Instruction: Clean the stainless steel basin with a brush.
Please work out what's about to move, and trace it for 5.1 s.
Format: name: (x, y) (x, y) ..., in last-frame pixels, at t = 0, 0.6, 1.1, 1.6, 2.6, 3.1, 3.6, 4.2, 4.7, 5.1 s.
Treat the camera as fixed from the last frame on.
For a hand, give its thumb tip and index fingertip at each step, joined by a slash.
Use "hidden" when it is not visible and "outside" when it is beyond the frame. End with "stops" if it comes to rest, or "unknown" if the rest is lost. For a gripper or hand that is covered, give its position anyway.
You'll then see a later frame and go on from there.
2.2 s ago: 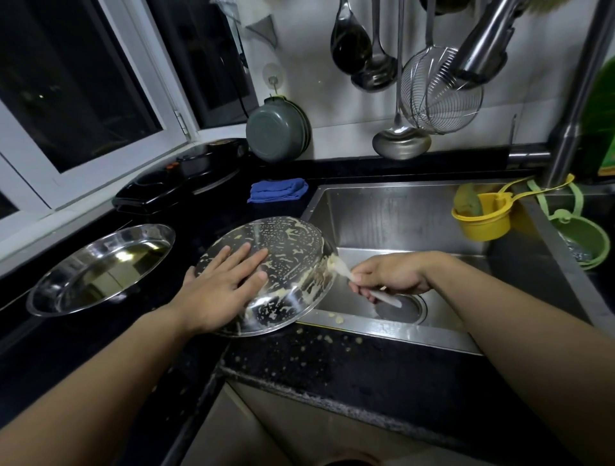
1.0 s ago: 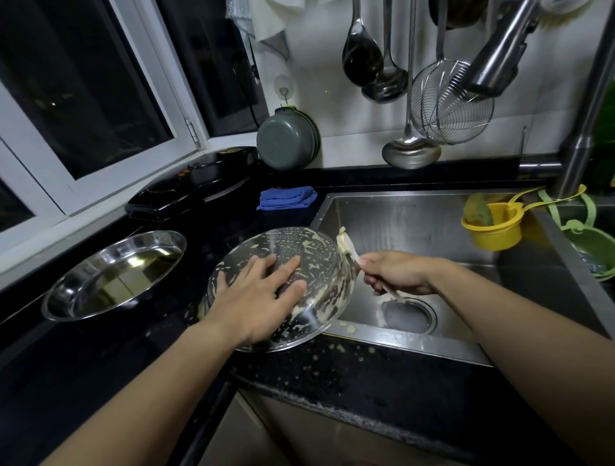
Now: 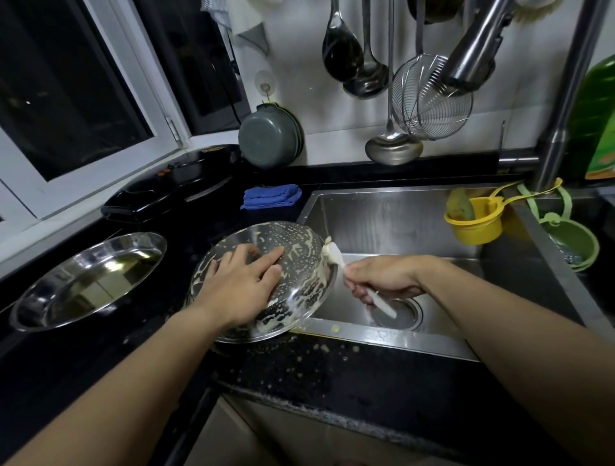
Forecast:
stainless steel basin: (263, 281) (263, 279) (266, 281) (271, 287) (277, 300) (271, 284) stops
small white brush: (354, 277) (347, 301) (353, 267) (355, 271) (358, 246) (354, 272) (355, 278) (351, 275) stops
left hand: (277, 261)/(282, 244) (278, 259)/(282, 242) (283, 263)/(288, 245) (291, 277)/(298, 254) (288, 300)/(305, 275) (260, 259)/(250, 249) (262, 260)/(249, 246) (264, 258)/(250, 242) stops
right hand: (342, 273)/(352, 286) (337, 305)/(349, 312) (350, 276)/(359, 284) (368, 282)/(362, 289) (344, 245)/(345, 258) (346, 291)/(345, 299) (353, 279)/(348, 282) (349, 276)/(356, 273) (350, 277)/(356, 281) (350, 277)/(353, 282)

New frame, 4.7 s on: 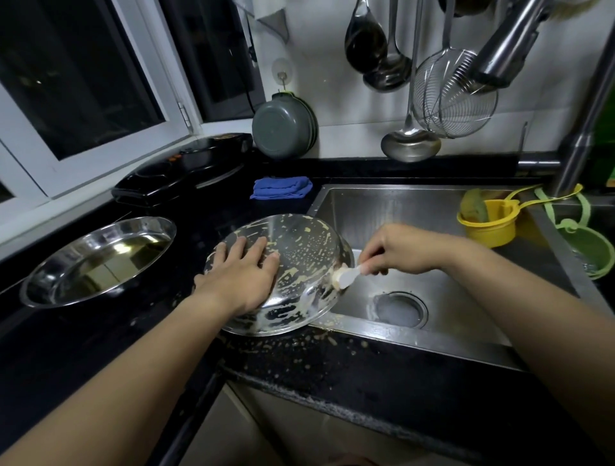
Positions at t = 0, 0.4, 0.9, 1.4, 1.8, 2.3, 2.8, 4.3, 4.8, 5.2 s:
stainless steel basin: (280, 274) (280, 274) (280, 274) (282, 277) (289, 273) (286, 263) (278, 264) (288, 268) stops
small white brush: (361, 269) (362, 270) (369, 272) (366, 262) (367, 269) (366, 253) (365, 288) (376, 262) (368, 289) (380, 273)
left hand: (276, 249)/(263, 231) (277, 250)/(264, 231) (278, 251)/(265, 232) (280, 255)/(269, 234) (284, 254)/(281, 232) (308, 238)/(301, 226) (301, 241)/(273, 224) (301, 254)/(289, 230) (298, 253)/(296, 231) (311, 245)/(299, 235)
right hand: (361, 273)/(367, 276) (361, 273)/(364, 277) (368, 274)/(376, 278) (360, 263)/(369, 278) (360, 273)/(371, 285) (361, 252)/(370, 274) (352, 289)/(369, 299) (381, 276)/(384, 282) (367, 291)/(379, 299) (401, 289)/(396, 288)

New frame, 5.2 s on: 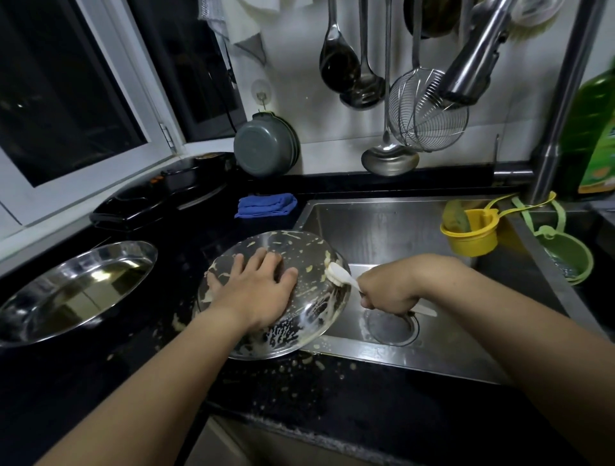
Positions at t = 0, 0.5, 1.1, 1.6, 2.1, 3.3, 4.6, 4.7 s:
stainless steel basin: (274, 293) (276, 295) (268, 297) (271, 305) (271, 295) (270, 311) stops
small white brush: (365, 289) (360, 265) (355, 299) (360, 286) (358, 314) (356, 287) (362, 294) (370, 305)
left hand: (294, 265)/(283, 254) (298, 268)/(284, 247) (276, 284)/(284, 255) (276, 292)/(280, 264) (275, 263)/(253, 246) (280, 271)/(274, 248) (287, 266)/(284, 242) (287, 262)/(281, 241)
right hand: (387, 304)/(382, 304) (383, 281)/(382, 287) (375, 312)/(373, 312) (369, 300)/(372, 301) (355, 325)/(372, 330) (367, 303)/(369, 309) (397, 315)/(389, 318) (394, 319)/(389, 327)

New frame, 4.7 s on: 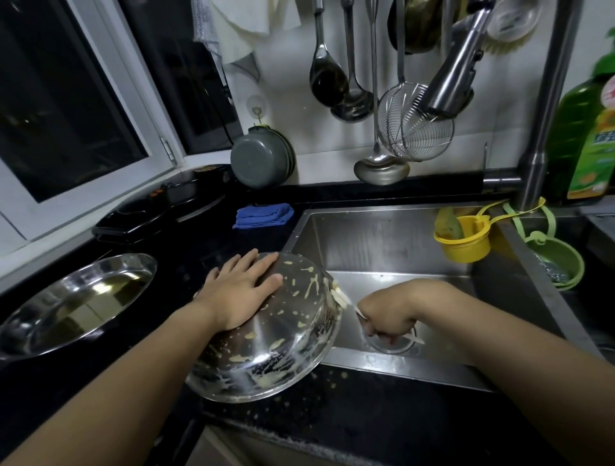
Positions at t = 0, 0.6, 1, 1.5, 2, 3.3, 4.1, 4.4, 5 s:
stainless steel basin: (265, 325) (258, 324) (255, 323) (257, 322) (252, 324) (235, 327) (245, 325) (248, 323) (252, 326)
small white brush: (363, 313) (336, 277) (341, 276) (299, 266) (277, 254) (271, 321) (265, 352) (272, 318) (199, 302)
left hand: (280, 273)/(275, 252) (207, 325)/(188, 298) (204, 327)/(189, 302) (207, 329)/(192, 300) (205, 329)/(189, 300) (206, 330)/(170, 308) (182, 336)/(177, 310) (173, 337)/(185, 317) (186, 361)/(186, 335)
right hand: (387, 327)/(382, 334) (355, 280)/(358, 295) (355, 275)/(352, 291) (311, 266)/(297, 271) (290, 253)/(289, 259) (280, 324)/(300, 328) (275, 353)/(287, 352) (272, 322)/(288, 328) (211, 299)/(225, 308)

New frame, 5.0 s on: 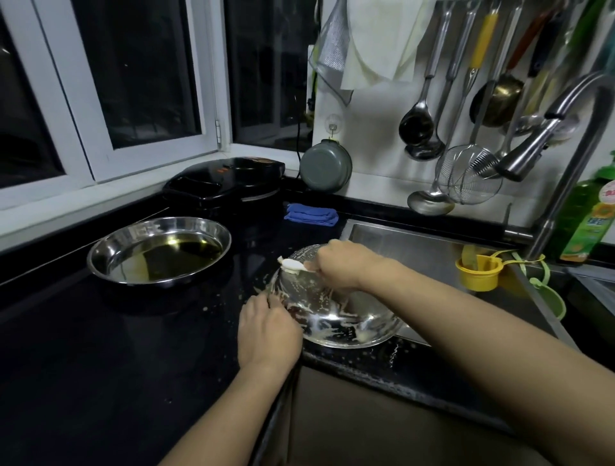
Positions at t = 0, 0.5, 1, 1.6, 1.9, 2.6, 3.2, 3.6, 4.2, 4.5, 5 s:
stainless steel basin: (335, 298) (334, 300) (335, 295) (337, 294) (337, 294) (336, 294) (340, 293) (335, 272) (62, 214) (25, 218) (175, 216)
small white brush: (308, 268) (302, 261) (372, 256) (363, 257) (384, 258) (399, 303) (419, 296) (422, 267) (262, 242) (235, 234) (333, 245)
stainless steel basin with yellowish liquid: (160, 250) (160, 250) (160, 250) (160, 250) (160, 250) (160, 250) (160, 250) (160, 250) (160, 250) (167, 251) (271, 263)
left hand: (280, 314)/(273, 295) (279, 314)/(268, 293) (279, 315)/(268, 297) (280, 313)/(268, 295) (279, 316)/(269, 298) (283, 316)/(268, 298) (312, 346)/(319, 348) (290, 289)/(304, 280) outside/(3, 233) outside (119, 245)/(129, 230)
right hand: (317, 268)/(331, 277) (310, 264)/(320, 266) (377, 260)/(378, 264) (362, 261)/(373, 263) (384, 259)/(396, 262) (416, 303)/(418, 308) (409, 305)/(410, 306) (406, 275)/(403, 272) (240, 250)/(245, 259) (221, 260)/(222, 263) (330, 275)/(329, 276)

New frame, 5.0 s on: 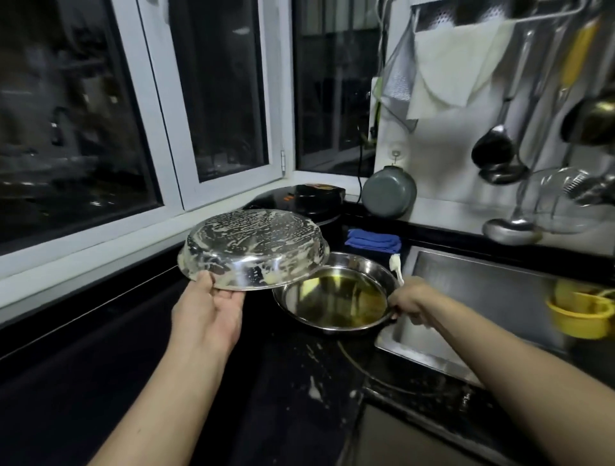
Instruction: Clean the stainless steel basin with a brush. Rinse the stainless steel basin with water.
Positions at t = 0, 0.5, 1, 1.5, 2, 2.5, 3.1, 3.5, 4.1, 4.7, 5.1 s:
stainless steel basin: (254, 248) (282, 236) (489, 278) (522, 331) (510, 330) (525, 345) (525, 332) (529, 333) (516, 332) (521, 332) (520, 328)
small white brush: (400, 276) (372, 295) (364, 296) stops
pull-out faucet spray head: outside outside outside outside outside outside outside (581, 243) (589, 240) (578, 245) (578, 254)
left hand: (210, 273)/(217, 259) (237, 260)/(247, 247) (454, 269)/(453, 255) (506, 298)/(506, 285) (504, 295)/(512, 290) (517, 309)/(523, 300) (517, 329)/(531, 314) (515, 329)/(527, 314) (484, 325)/(502, 316) (488, 326)/(509, 323) (499, 319)/(509, 319)
right hand: (397, 309)/(397, 310) (388, 300)/(382, 293) outside/(610, 310) (604, 273)/(607, 270) (609, 280)/(611, 260) outside outside (575, 225)/(583, 217) (586, 222)/(603, 213) (566, 233)/(581, 217) (579, 242)/(580, 226)

